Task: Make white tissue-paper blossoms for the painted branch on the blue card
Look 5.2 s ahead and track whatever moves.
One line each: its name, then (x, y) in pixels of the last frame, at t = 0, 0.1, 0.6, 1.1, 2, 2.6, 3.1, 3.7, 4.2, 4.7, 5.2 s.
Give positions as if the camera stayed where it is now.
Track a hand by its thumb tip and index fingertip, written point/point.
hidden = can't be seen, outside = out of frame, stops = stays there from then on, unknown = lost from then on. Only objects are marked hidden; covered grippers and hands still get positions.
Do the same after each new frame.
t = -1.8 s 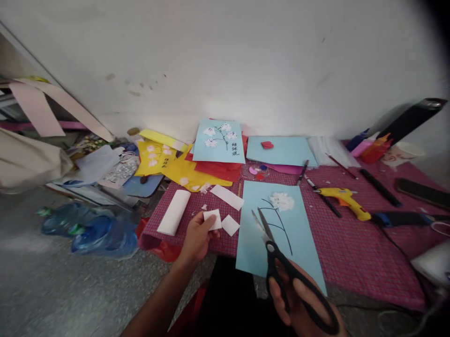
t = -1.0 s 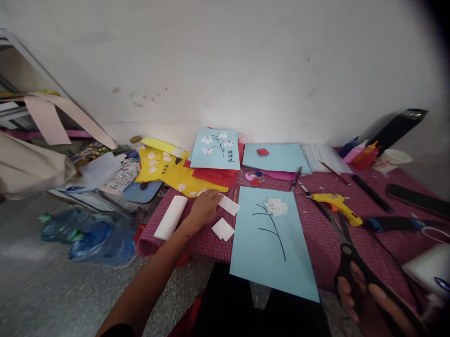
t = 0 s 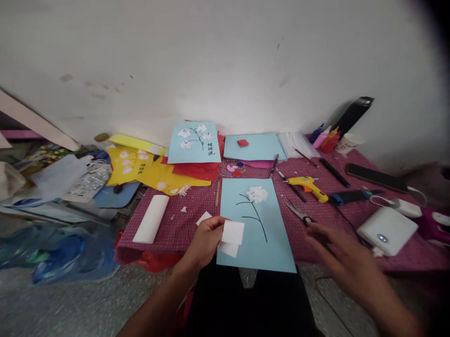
black-handled scissors: (313, 226) (313, 226) (313, 226) (313, 226) (313, 226) (313, 226) (313, 226) (313, 226) (312, 226) (303, 236) (290, 252)
white tissue strip: (231, 237) (240, 243) (248, 252) (249, 255) (246, 259) (248, 262) (251, 258) (253, 254) (248, 246) (242, 242) (232, 232)
left hand: (231, 226)/(233, 225) (237, 230)/(240, 230) (248, 241)/(252, 243) (245, 248)/(243, 254) (240, 238)/(244, 249) (248, 248)/(247, 254) (250, 251)/(251, 253) (253, 244)/(252, 252) (245, 238)/(245, 247) (240, 232)/(238, 241) (230, 224)/(231, 231)

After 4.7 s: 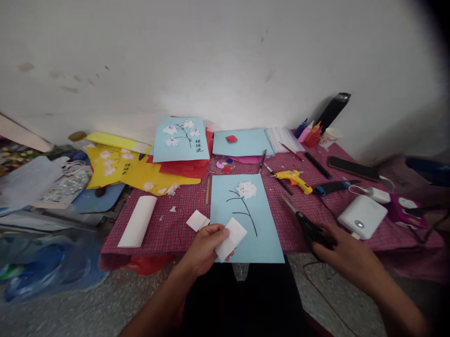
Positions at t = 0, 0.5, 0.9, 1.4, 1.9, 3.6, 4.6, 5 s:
black-handled scissors: (290, 228) (277, 245) (258, 258) (255, 258) (250, 259) (299, 225) (299, 221) (299, 221)
white tissue strip: (231, 239) (221, 230) (214, 225) (215, 227) (219, 239) (221, 239) (243, 257) (244, 242)
left hand: (229, 229)/(229, 237) (220, 221)/(221, 228) (213, 217)/(214, 223) (214, 219)/(215, 226) (218, 232)/(218, 240) (217, 234)/(216, 242) (241, 253)/(241, 258) (238, 243)/(236, 245)

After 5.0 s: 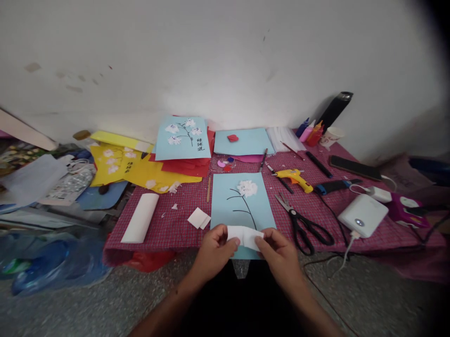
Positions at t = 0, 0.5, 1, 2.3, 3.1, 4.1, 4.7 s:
black-handled scissors: (298, 218) (298, 218) (298, 218) (298, 218) (298, 218) (303, 226) (289, 235)
white tissue strip: (244, 238) (246, 238) (244, 238) (243, 236) (238, 233) (223, 219) (223, 216)
left hand: (239, 239)/(236, 241) (243, 250)/(246, 242) (241, 245)/(248, 242) (244, 241)/(245, 241) (234, 232)/(237, 237) (221, 218)/(222, 223) (223, 215)/(224, 219)
right hand: (257, 238)/(261, 243) (250, 240)/(252, 246) (248, 240)/(247, 241) (251, 240)/(247, 241) (252, 246)/(247, 244) (309, 244)/(311, 232) (311, 260)/(287, 243)

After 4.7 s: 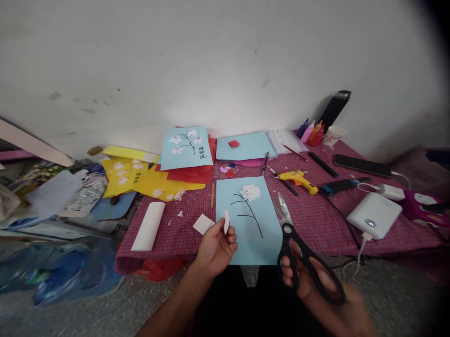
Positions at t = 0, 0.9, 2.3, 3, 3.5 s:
black-handled scissors: (291, 238) (256, 261) (249, 256) (265, 252) (307, 224)
white tissue strip: (226, 222) (225, 221) (228, 230) (225, 234) (210, 232)
left hand: (226, 220)/(228, 224) (224, 218)/(227, 219) (223, 228)/(230, 236) (219, 230)/(226, 238) (205, 230)/(211, 235)
right hand: (316, 263)/(292, 247) (284, 288)/(261, 265) (267, 278)/(251, 268) (280, 284)/(265, 264) (317, 240)/(314, 230)

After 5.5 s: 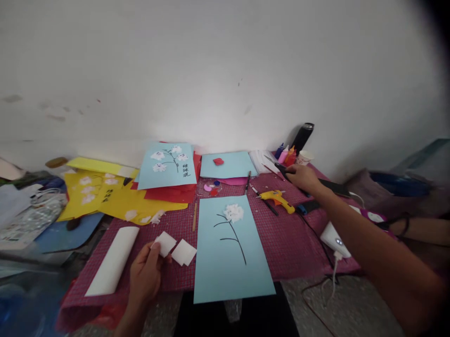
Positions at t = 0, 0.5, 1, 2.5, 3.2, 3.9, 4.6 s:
white tissue strip: (165, 243) (165, 243) (164, 242) (157, 252) (155, 250) (182, 186) (207, 198)
small white tissue square: (183, 252) (183, 252) (183, 252) (190, 224) (180, 250) (203, 205) (211, 206)

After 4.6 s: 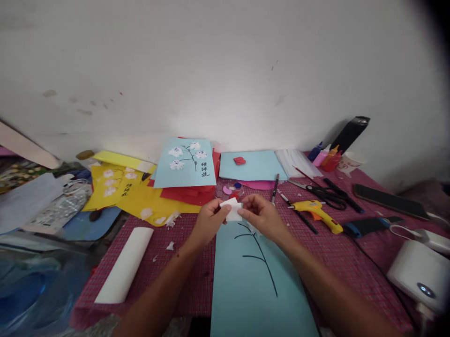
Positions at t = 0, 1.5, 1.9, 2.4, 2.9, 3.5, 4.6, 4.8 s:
white tissue strip: (229, 204) (246, 206) (246, 209) (240, 212) (238, 213) (240, 216) (238, 213) (237, 212)
small white tissue square: (234, 214) (226, 211) (226, 212) (224, 206) (224, 206) (224, 206) hidden hidden
left hand: (230, 207)/(231, 211) (228, 210)/(222, 215) (225, 211)/(226, 207) (238, 215)/(238, 218) (236, 216)/(230, 220) (239, 217)/(231, 223) (234, 212)/(233, 216) (234, 211)/(232, 216)
right hand: (239, 209)/(243, 206) (250, 204)/(253, 217) (249, 206)/(252, 217) (243, 211)/(250, 221) (242, 212)/(248, 218) (240, 217)/(244, 218) (243, 213)/(244, 216) (242, 215)/(243, 207)

